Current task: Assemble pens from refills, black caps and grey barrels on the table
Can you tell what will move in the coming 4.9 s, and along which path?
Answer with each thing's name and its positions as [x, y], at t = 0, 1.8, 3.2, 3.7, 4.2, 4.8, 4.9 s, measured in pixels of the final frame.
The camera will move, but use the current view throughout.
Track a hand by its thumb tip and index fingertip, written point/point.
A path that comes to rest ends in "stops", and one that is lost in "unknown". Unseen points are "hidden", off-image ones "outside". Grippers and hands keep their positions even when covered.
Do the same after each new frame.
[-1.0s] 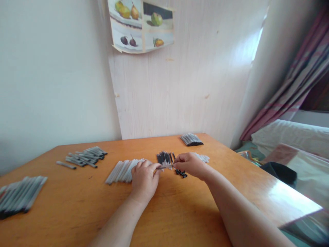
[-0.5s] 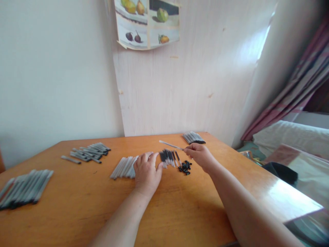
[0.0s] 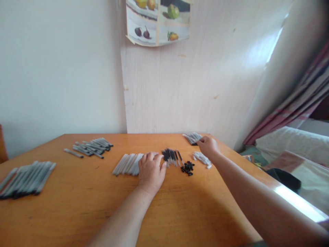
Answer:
left hand: [164, 164]/[163, 158] [164, 164]/[164, 160] [141, 153]/[144, 148] [129, 151]/[133, 147] [127, 149]/[130, 146] [144, 162]/[145, 156] [143, 162]/[143, 156]
right hand: [198, 142]/[199, 145] [193, 141]/[194, 142] [188, 147]/[184, 145] [162, 177]/[154, 174] [156, 175]/[149, 168] [159, 174]/[156, 171] [159, 173]/[156, 171]

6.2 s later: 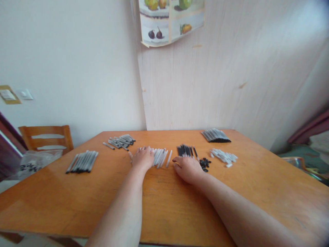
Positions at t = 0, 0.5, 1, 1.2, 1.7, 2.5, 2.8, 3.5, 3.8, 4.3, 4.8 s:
grey pen barrel: [169, 158] [169, 158] [169, 158] [169, 156] [172, 157] [173, 150] [172, 149] [167, 152] stops
left hand: [152, 151]/[151, 150] [154, 153]/[152, 151] [163, 154]/[162, 154] [170, 161]/[166, 161] [168, 162]/[167, 161] [171, 153]/[167, 143] [176, 152]/[174, 150] [168, 146]/[168, 149] stops
right hand: [176, 164]/[174, 162] [175, 164]/[173, 162] [180, 158]/[178, 157] [181, 155]/[181, 156] [182, 155]/[183, 158] [181, 155]/[182, 157] [177, 155]/[180, 158] [194, 150]/[191, 148] [192, 155]/[188, 153] [189, 156]/[193, 156] [190, 156]/[194, 156]

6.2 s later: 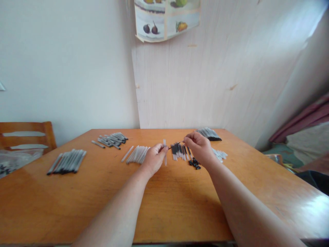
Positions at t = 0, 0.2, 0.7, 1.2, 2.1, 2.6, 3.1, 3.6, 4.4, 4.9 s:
grey pen barrel: [165, 152] [165, 153] [167, 153] [168, 152] [172, 155] [171, 158] [169, 160] [169, 160] [169, 159] [173, 158]
thin black ink refill: [178, 144] [182, 140] [186, 138] [187, 138] [186, 141] [174, 152] hidden hidden hidden hidden
small black pen cap: hidden hidden hidden hidden hidden hidden hidden hidden [203, 157] [186, 147]
left hand: [168, 148]/[169, 150] [169, 148]/[169, 150] [171, 153]/[171, 154] [172, 154]/[172, 156] [176, 157]/[177, 160] [176, 154]/[177, 157] [175, 153]/[177, 156] [176, 154]/[177, 157] [176, 154]/[177, 157] [178, 156]/[179, 159]
right hand: [186, 139]/[185, 141] [195, 133]/[194, 135] [200, 130]/[199, 132] [199, 130]/[199, 133] [196, 131]/[195, 133] [180, 142]/[182, 143] [183, 141]/[182, 144] [201, 151]/[201, 152] [203, 157]/[206, 157] [189, 150]/[188, 148]

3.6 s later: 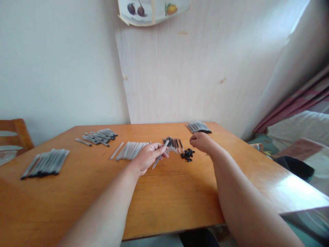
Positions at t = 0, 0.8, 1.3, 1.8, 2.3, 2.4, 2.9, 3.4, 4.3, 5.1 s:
small black pen cap: hidden [194, 149] [176, 141] [174, 143] [173, 143] [174, 143] [173, 144] [173, 144] [173, 146] [171, 144]
left hand: [166, 148]/[168, 151] [167, 148]/[168, 151] [169, 150]/[170, 153] [169, 152]/[170, 154] [170, 152]/[171, 155] [170, 152]/[171, 155] [170, 152]/[171, 154] [169, 152]/[170, 155] [171, 155]/[171, 156] [169, 152]/[170, 156]
right hand: [192, 144]/[192, 145] [194, 150]/[196, 150] [180, 143]/[179, 142] [177, 146]/[175, 144] [176, 147]/[174, 145] [176, 147]/[174, 145] [175, 147]/[173, 145] [175, 146]/[174, 146] [173, 146]/[180, 152] [172, 144]/[174, 147]

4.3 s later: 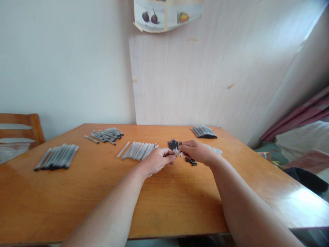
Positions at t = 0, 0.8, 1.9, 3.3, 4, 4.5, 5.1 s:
grey pen barrel: [171, 154] [170, 154] [170, 154] [170, 154] [168, 160] [167, 160] [171, 155]
right hand: [179, 148]/[186, 155] [179, 147]/[181, 150] [178, 146]/[182, 152] [177, 147]/[181, 152] [180, 145]/[179, 148] [177, 146]/[181, 149] [181, 142]/[184, 145]

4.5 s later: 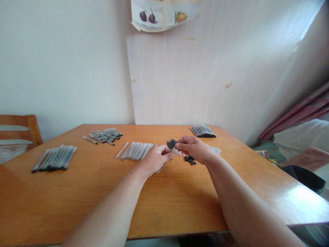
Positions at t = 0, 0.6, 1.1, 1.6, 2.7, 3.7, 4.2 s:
grey pen barrel: [166, 160] [170, 154] [169, 158] [170, 158] [164, 148] [165, 149] [164, 140]
small black pen cap: [175, 145] [178, 142] [178, 143] [178, 143] [167, 133] [167, 134] [161, 127]
small translucent pen cap: hidden hidden hidden hidden hidden [196, 145] [184, 138]
left hand: [176, 154]/[173, 156] [175, 152]/[176, 157] [176, 156]/[173, 159] [176, 156]/[173, 158] [168, 145]/[168, 148] [168, 145]/[168, 147] [168, 138]/[166, 141]
right hand: [176, 146]/[180, 149] [180, 141]/[183, 144] [179, 143]/[181, 145] [179, 142]/[180, 145] [200, 147]/[202, 149] [197, 145]/[200, 148] [186, 140]/[184, 139]

